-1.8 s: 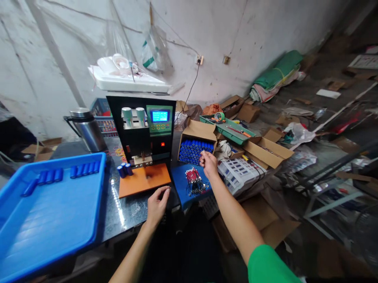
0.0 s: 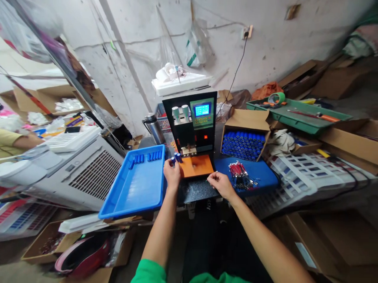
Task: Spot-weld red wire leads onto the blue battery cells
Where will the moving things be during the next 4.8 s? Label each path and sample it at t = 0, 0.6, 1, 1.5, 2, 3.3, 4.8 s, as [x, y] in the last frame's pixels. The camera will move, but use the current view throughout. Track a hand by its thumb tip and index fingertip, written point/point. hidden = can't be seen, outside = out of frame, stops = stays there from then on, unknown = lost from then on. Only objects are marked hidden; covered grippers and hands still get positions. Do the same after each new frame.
blue battery cell: [172, 162] [189, 160] [190, 161] [189, 161] [189, 161] [195, 161] [189, 163]
red wire lead: [213, 175] [199, 159] [194, 157] [193, 156] [193, 156] [197, 159] [199, 159]
left hand: [178, 162]/[176, 160] [193, 161]/[194, 160] [194, 162]/[193, 157] [193, 162]/[192, 156] [193, 162]/[193, 157] [189, 171]/[187, 168] [195, 162]/[194, 163]
right hand: [207, 178]/[209, 180] [200, 157]/[202, 160] [194, 155]/[194, 158] [193, 155]/[194, 158] [193, 155]/[194, 158] [197, 159]/[200, 164] [201, 155]/[203, 160]

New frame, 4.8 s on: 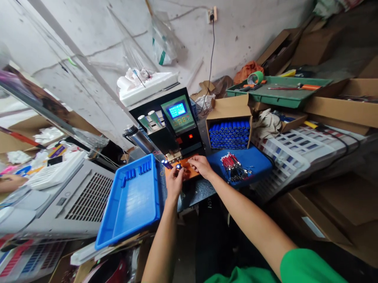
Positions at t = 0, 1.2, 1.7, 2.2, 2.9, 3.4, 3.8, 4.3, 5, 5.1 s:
blue battery cell: [177, 170] [181, 166] [181, 167] [181, 167] [180, 167] [178, 175] [212, 132] [218, 129] hidden hidden
left hand: [184, 168]/[184, 167] [183, 168]/[184, 163] [183, 168]/[183, 163] [183, 168]/[184, 163] [183, 167]/[182, 161] [186, 170]/[183, 170] [211, 135]/[210, 137] [218, 123]/[216, 129] [217, 132]/[217, 122] [215, 146]/[215, 139]
right hand: [187, 160]/[191, 164] [182, 161]/[185, 164] [181, 161]/[183, 163] [180, 161]/[183, 164] [181, 161]/[185, 164] [220, 150]/[223, 154] [250, 146]/[249, 151] stops

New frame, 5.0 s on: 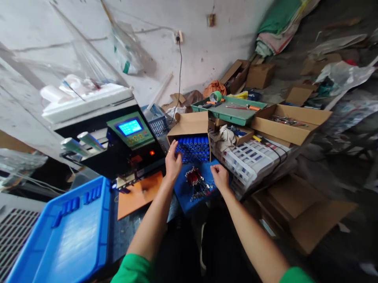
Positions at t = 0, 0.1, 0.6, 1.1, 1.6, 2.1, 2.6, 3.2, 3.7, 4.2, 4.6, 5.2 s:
blue battery cell: [120, 189] [120, 189] [120, 189] [120, 189] [120, 189] [120, 189] [120, 189] [120, 189] [116, 198] [135, 198] stops
red wire lead: hidden hidden hidden [200, 170] [187, 179] [168, 192] [157, 206] [157, 206] [164, 209] [154, 196] [141, 190] [140, 191]
left hand: [180, 154]/[179, 144] [177, 170]/[177, 162] [175, 204]/[177, 202] [173, 204]/[177, 203] [171, 203]/[175, 201] [169, 208]/[170, 200] [155, 214]/[161, 208] [126, 210]/[122, 203] [121, 200]/[119, 191] [142, 196]/[143, 191] stops
right hand: [212, 166]/[212, 170] [212, 166]/[212, 170] [198, 167]/[199, 172] [198, 171]/[200, 175] unknown

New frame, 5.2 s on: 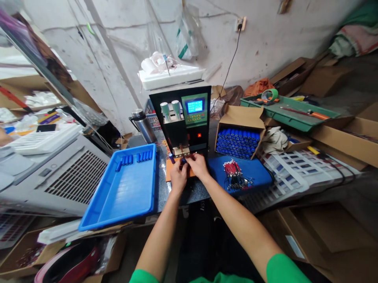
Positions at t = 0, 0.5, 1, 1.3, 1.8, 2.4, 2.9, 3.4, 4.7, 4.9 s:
red wire lead: [186, 158] [186, 158] [186, 158] [186, 158] [187, 160] [190, 161] [188, 167] [191, 164] stops
left hand: [187, 163]/[186, 157] [186, 163]/[186, 158] [187, 163]/[186, 159] [187, 163]/[186, 158] [187, 163]/[186, 159] [181, 174]/[181, 171] [185, 173]/[186, 173] [187, 172]/[188, 167] [188, 163]/[187, 161] [187, 164]/[187, 159]
right hand: [186, 156]/[186, 159] [186, 156]/[187, 160] [186, 157]/[186, 160] [186, 157]/[187, 159] [189, 160]/[191, 165] [190, 160]/[194, 165] [189, 167]/[190, 167] [193, 162]/[193, 165] [194, 156]/[195, 160] [192, 157]/[194, 161]

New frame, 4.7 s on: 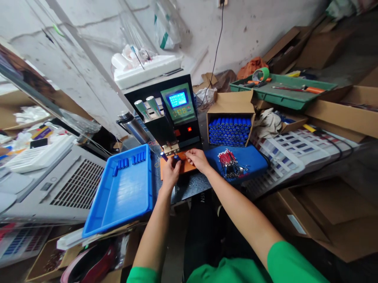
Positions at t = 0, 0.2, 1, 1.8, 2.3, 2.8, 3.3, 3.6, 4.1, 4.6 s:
blue battery cell: [175, 161] [175, 162] [176, 161] [176, 161] [174, 162] [177, 165] [207, 128] [212, 119] [211, 126] hidden
left hand: [180, 160]/[179, 158] [180, 161]/[179, 157] [179, 162]/[178, 155] [179, 162]/[178, 157] [179, 160]/[178, 154] [182, 166]/[180, 160] [210, 127]/[209, 120] [212, 121]/[214, 113] [211, 131]/[209, 118] [203, 179]/[204, 177]
right hand: [184, 153]/[187, 156] [183, 153]/[185, 157] [177, 155]/[179, 158] [177, 155]/[179, 158] [177, 154]/[180, 158] [221, 148]/[221, 154] [261, 143]/[256, 149] [255, 144]/[251, 149] [254, 145]/[252, 150] [233, 144]/[231, 147]

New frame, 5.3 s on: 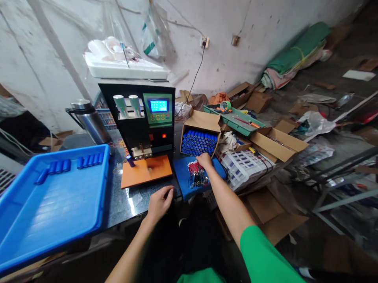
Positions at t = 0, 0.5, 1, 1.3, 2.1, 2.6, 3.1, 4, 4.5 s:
blue battery cell: [131, 161] [131, 161] [131, 161] [131, 161] [131, 161] [131, 161] [128, 165] [144, 169] [143, 170]
red wire lead: hidden [200, 160] [198, 155] [198, 151] [160, 179] [156, 183] [166, 180] [149, 164] [148, 163]
left hand: [172, 190]/[174, 188] [172, 190]/[174, 188] [172, 190]/[174, 188] [172, 190]/[173, 188] [161, 181]/[161, 186] [158, 184]/[158, 191] [134, 165]/[133, 161] [149, 171]/[149, 165] [149, 171]/[148, 164]
right hand: [197, 157]/[197, 160] [199, 158]/[200, 161] [197, 152]/[197, 155] [199, 145]/[198, 148] [160, 175]/[162, 176] [156, 182]/[160, 184] [163, 177]/[166, 180] [151, 161]/[151, 165] [149, 162]/[149, 165]

